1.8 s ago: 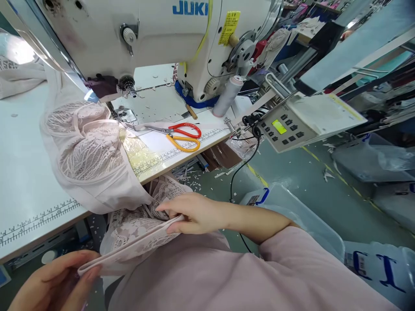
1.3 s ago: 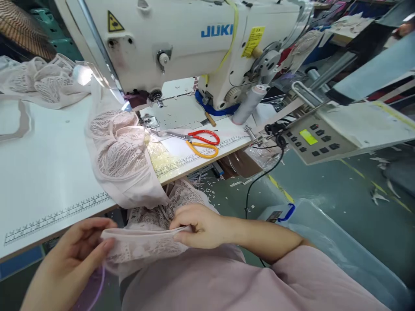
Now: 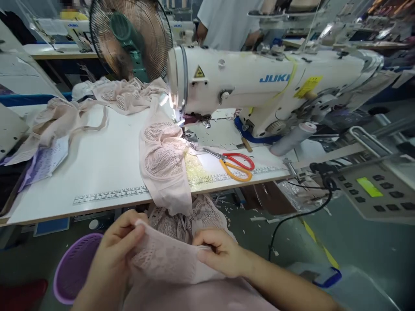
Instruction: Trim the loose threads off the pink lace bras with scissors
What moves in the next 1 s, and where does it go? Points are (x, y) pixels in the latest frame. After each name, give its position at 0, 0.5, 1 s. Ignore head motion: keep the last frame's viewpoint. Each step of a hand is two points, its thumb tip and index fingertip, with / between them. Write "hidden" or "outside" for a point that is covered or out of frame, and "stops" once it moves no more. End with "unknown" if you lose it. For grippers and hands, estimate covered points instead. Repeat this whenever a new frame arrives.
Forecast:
pink lace bra: (165, 257) (153, 238) (161, 234)
left hand: (145, 221)/(138, 231) (131, 221)/(128, 223) (143, 211)/(139, 215)
right hand: (196, 253)/(196, 256) (176, 249)/(177, 247) (186, 238)/(185, 243)

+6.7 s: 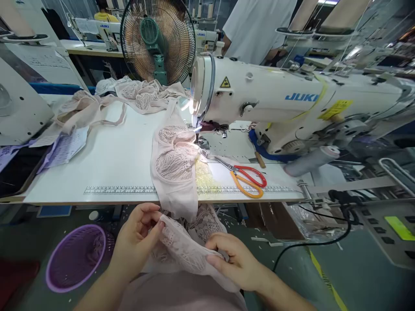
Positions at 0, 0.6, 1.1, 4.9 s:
pink lace bra: (185, 251) (203, 259) (202, 262) (190, 242)
left hand: (163, 221)/(159, 211) (195, 233)/(195, 225) (193, 237)/(194, 238) unknown
right hand: (208, 256)/(208, 261) (194, 235)/(199, 233) (194, 231)/(200, 230) (219, 235)/(216, 229)

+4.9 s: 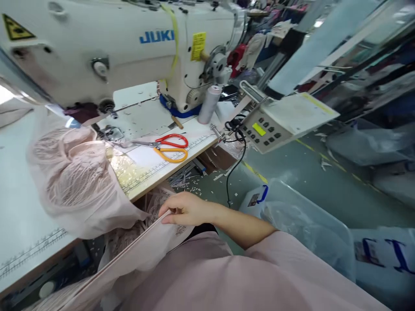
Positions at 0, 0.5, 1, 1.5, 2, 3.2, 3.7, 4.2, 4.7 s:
pink lace bra: (133, 259) (137, 266) outside (126, 267) (117, 283) (105, 273) (96, 290) (90, 297) (85, 301)
right hand: (162, 224)/(159, 220) (163, 224)/(161, 223) (185, 221)/(191, 224) (183, 209)/(188, 214) (134, 237)/(132, 237) (125, 261)/(125, 244) (118, 292)/(126, 270) (118, 294)/(123, 279) (118, 285)/(126, 276)

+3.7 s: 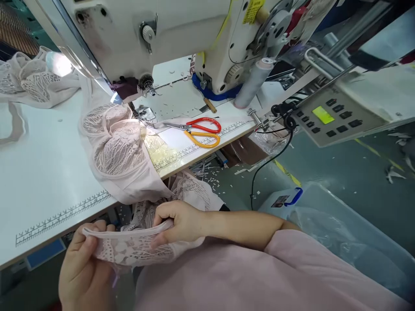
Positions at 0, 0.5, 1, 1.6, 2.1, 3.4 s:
pink lace bra: (133, 245) (128, 249) (125, 251) (139, 257) (136, 261) (150, 237)
left hand: (101, 235)/(94, 237) (97, 243)/(95, 246) (88, 252)/(88, 251) (100, 239)/(102, 247) (88, 241)/(93, 252) (117, 211)/(120, 217)
right hand: (149, 251)/(156, 236) (150, 253)/(153, 242) (150, 246)/(155, 241) (159, 236)/(161, 237) (157, 248)/(173, 249) (168, 228)/(168, 217)

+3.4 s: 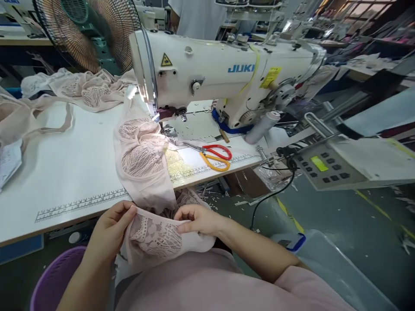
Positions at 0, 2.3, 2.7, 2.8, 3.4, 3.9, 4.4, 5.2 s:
pink lace bra: (159, 238) (150, 241) (168, 234) (171, 235) (168, 243) (164, 241) (156, 243) (150, 248)
red and orange handled scissors: (206, 152) (206, 152) (206, 153) (206, 155) (176, 210) (177, 207) (185, 235) (184, 238)
right hand: (177, 233)/(175, 225) (192, 226)/(190, 227) (221, 159)/(216, 153) (223, 163)/(218, 158) (159, 238)/(170, 232) (161, 230)/(171, 228) (183, 270)/(189, 243) (178, 257)/(191, 243)

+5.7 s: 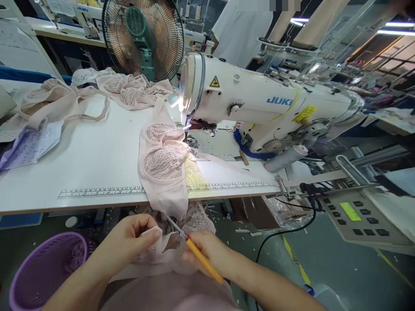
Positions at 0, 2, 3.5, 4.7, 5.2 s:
pink lace bra: (162, 252) (148, 267) (129, 275) (155, 256) (171, 255)
red and orange handled scissors: (191, 244) (207, 248) outside (209, 231) (210, 210)
left hand: (163, 229)/(152, 240) (110, 229)/(111, 219) (138, 212)/(136, 208) (124, 223)/(120, 226) unknown
right hand: (180, 257)/(197, 255) (203, 254)/(213, 254) outside (198, 244)/(203, 244) (201, 236)/(206, 234)

